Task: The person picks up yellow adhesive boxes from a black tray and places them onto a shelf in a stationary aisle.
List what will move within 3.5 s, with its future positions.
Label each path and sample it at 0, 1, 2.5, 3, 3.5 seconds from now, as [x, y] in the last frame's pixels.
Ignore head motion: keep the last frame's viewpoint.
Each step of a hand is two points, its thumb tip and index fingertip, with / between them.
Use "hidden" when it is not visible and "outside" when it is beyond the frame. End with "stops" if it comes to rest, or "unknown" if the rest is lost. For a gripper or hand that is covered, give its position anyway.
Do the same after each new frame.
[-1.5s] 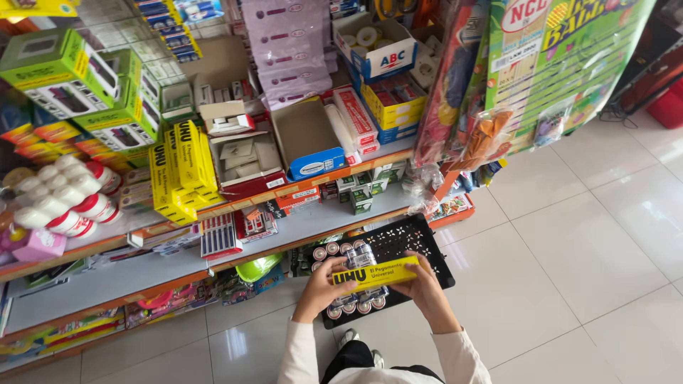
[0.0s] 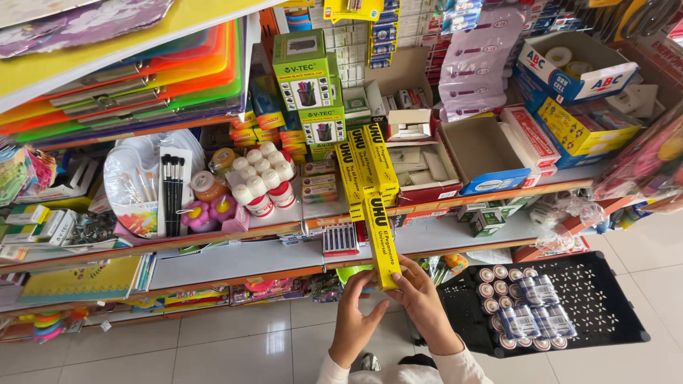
yellow UHU adhesive box: [382, 240] [364, 178] [365, 166] [359, 172] [359, 172]
left hand: [387, 300]/[377, 271] [366, 231]/[361, 214] unknown
right hand: [396, 274]/[392, 256] [376, 220]/[378, 205] [375, 185]/[371, 169] [398, 272]/[398, 255] outside

